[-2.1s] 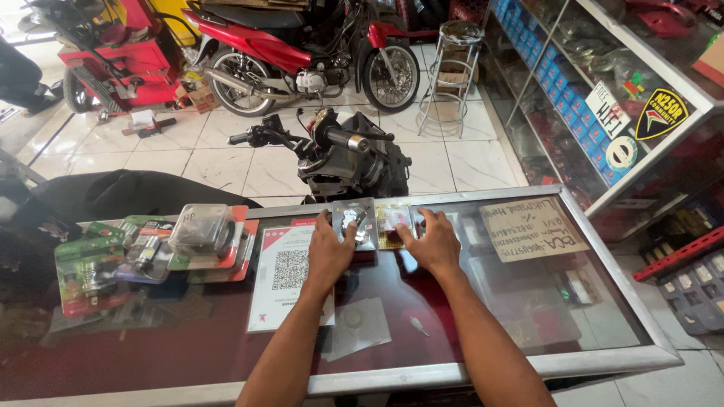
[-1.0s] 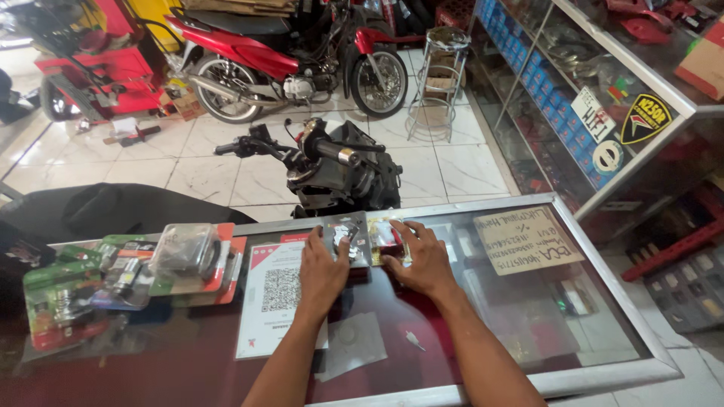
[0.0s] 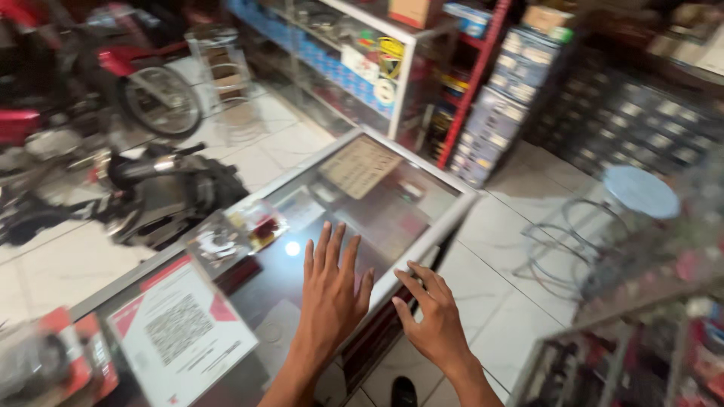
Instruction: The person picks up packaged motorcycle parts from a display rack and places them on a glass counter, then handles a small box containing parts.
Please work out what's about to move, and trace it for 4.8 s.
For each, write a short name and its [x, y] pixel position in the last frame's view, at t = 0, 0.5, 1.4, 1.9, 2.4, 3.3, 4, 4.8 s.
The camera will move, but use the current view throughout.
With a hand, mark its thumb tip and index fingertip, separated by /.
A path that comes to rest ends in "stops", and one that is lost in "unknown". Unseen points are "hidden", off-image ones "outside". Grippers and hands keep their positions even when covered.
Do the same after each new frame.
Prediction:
left hand: [368, 272]/[354, 238] [547, 374]/[550, 335] outside outside unknown
right hand: [396, 301]/[397, 271] [558, 393]/[573, 362] outside outside unknown

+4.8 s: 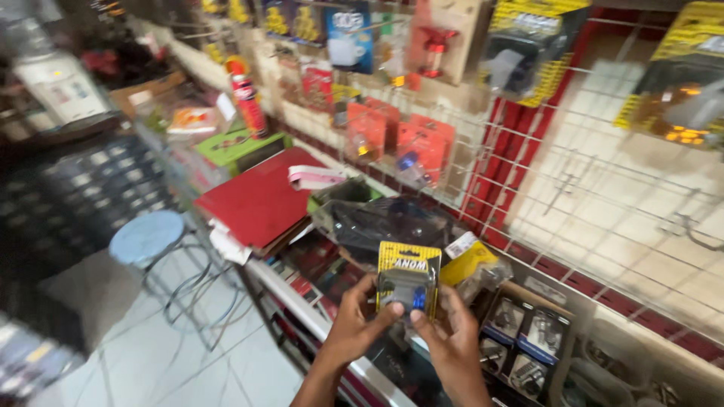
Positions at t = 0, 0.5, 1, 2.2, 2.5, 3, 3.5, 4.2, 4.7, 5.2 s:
yellow PANOM blister pack with blue part: [407, 280] [305, 380] outside hidden hidden hidden hidden hidden hidden hidden
left hand: [401, 306]/[399, 286] outside/[301, 389] outside unknown
right hand: [414, 313]/[424, 284] [326, 403]/[321, 373] outside outside outside unknown

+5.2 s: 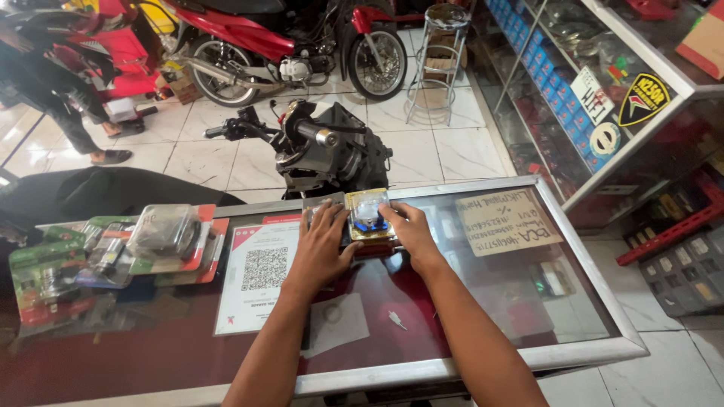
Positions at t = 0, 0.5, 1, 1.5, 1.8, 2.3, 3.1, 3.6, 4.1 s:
left hand: [359, 245]/[344, 210] [362, 249]/[340, 209] [410, 316]/[416, 274] outside outside outside unknown
right hand: [383, 208]/[380, 212] [384, 212]/[403, 199] [422, 299]/[443, 278] outside outside unknown

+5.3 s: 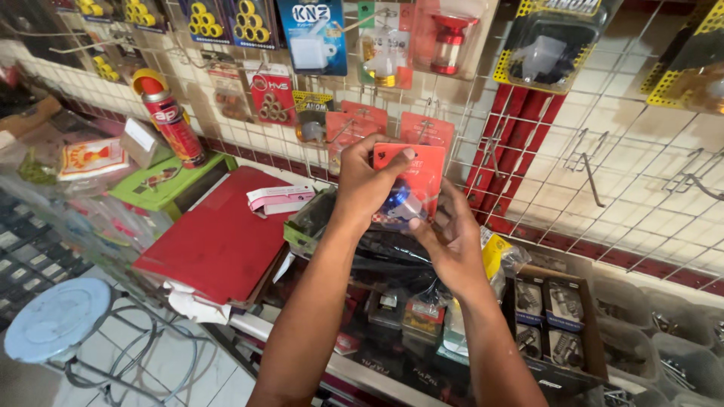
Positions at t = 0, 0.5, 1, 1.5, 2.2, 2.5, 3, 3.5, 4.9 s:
orange blister pack with blue part: [406, 187] [403, 237] [368, 341] outside outside outside hidden hidden hidden
left hand: [412, 154]/[407, 154] [411, 267]/[398, 234] [378, 361]/[361, 333] outside outside unknown
right hand: [413, 223]/[434, 176] [414, 272]/[427, 225] [387, 359]/[385, 305] outside/[317, 387] outside outside unknown

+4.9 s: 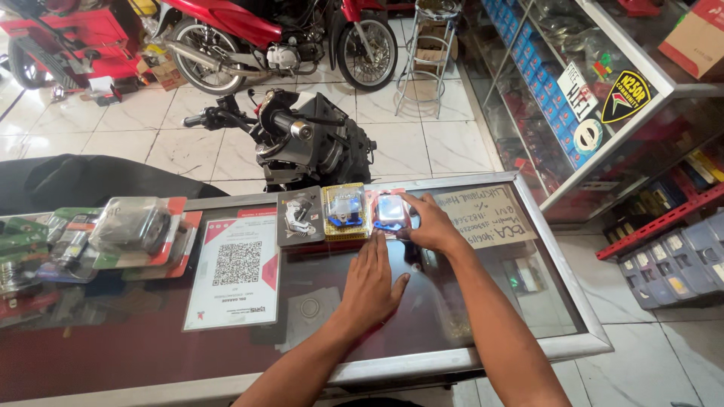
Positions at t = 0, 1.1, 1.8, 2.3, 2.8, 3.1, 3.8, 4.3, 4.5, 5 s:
left hand: [407, 276]/[378, 233] [403, 293]/[389, 245] outside/[470, 395] outside outside unknown
right hand: [398, 237]/[401, 194] [408, 262]/[417, 228] outside outside outside unknown

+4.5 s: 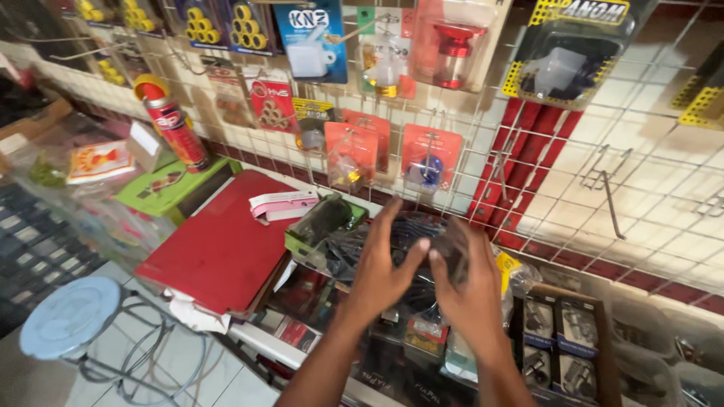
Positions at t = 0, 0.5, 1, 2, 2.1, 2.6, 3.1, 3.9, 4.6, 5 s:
orange blister pack with blue part: [429, 161] [429, 157] [430, 156] [419, 194] [419, 193] [374, 245] [277, 369] outside hidden hidden
left hand: [423, 244]/[396, 200] [428, 171]/[408, 133] [445, 175]/[415, 135] [424, 161]/[425, 161] [422, 160]/[424, 160] [383, 272]/[370, 235] [298, 379]/[268, 344] outside unknown
right hand: [436, 254]/[456, 218] [429, 200]/[466, 157] [415, 212]/[448, 163] [413, 238]/[447, 197] [411, 238]/[447, 198] [390, 276]/[407, 237] [305, 370]/[297, 333] outside unknown

